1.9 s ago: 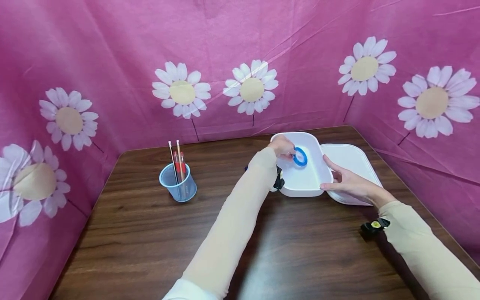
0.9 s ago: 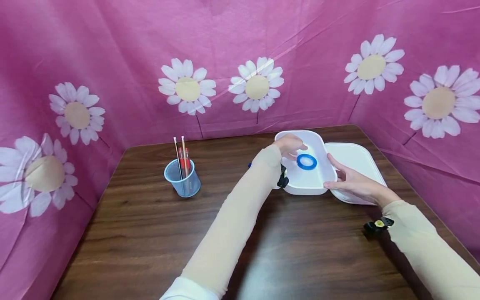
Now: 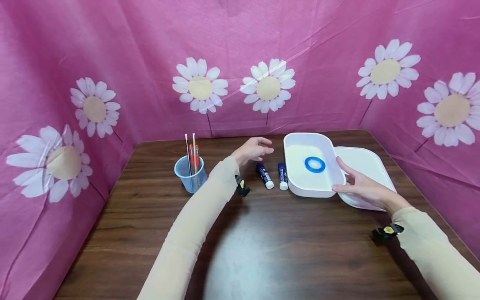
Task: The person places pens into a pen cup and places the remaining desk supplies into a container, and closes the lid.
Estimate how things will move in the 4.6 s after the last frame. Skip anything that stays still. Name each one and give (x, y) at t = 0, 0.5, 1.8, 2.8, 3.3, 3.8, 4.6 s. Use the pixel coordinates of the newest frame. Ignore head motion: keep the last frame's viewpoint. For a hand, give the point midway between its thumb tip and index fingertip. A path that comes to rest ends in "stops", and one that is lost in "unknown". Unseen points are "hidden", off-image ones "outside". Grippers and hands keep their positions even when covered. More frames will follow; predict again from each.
blue and white glue stick: (265, 176) (265, 176) (261, 176) (266, 185) (271, 181) (284, 163) (302, 152)
left hand: (278, 147) (267, 160) (271, 173) (269, 181) (279, 170) (295, 148) (314, 139)

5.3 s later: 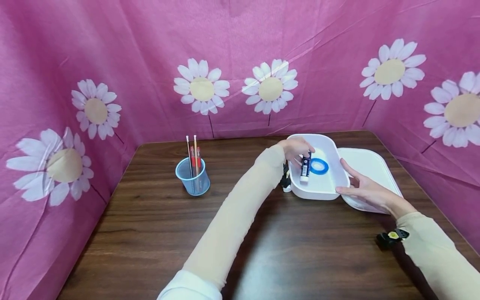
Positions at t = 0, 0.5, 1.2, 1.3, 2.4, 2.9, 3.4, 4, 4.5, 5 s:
blue and white glue stick: (305, 167) (306, 168) (291, 168) stops
blue and white glue stick: (287, 184) (287, 184) (287, 184) (287, 184) (287, 184) (282, 178) (283, 176) (277, 164) (289, 152) (310, 154)
left hand: (319, 153) (317, 159) (321, 152) (321, 148) (284, 165) (288, 167) (293, 169) (286, 156) (297, 141) (319, 143)

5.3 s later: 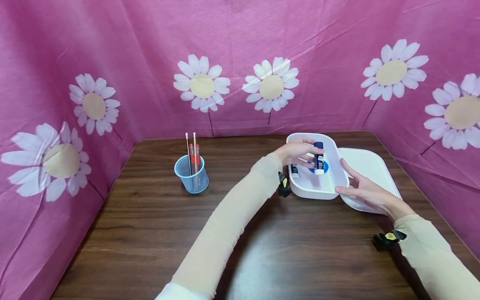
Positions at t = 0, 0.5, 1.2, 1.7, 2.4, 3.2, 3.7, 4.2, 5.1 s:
blue and white glue stick: (319, 158) (322, 161) (324, 173) (333, 176) stops
white container lid: (367, 178) (367, 178) (367, 178) (367, 178) (367, 178) (371, 176) (373, 171) (372, 169) (384, 141)
left hand: (329, 149) (332, 154) (331, 167) (332, 165) (309, 166) (305, 177) (305, 177) (305, 176) (317, 162)
right hand: (347, 174) (347, 175) (347, 174) (347, 173) (399, 179) (405, 198) (390, 199) (375, 202) (400, 176)

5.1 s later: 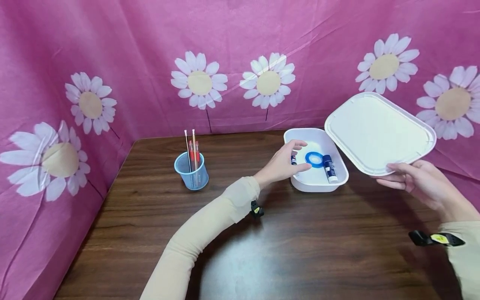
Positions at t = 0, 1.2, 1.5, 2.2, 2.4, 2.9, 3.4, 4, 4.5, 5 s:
white container lid: (379, 133) (318, 138) (315, 143) (319, 141) (319, 144) (319, 149) (315, 155) stops
left hand: (315, 155) (326, 142) (324, 149) (313, 155) (313, 159) (309, 165) (305, 172) (310, 174) (309, 177) (310, 178)
right hand: (394, 167) (355, 158) (348, 161) (353, 157) (352, 162) (351, 169) (348, 172) (348, 172) (349, 173) (349, 175)

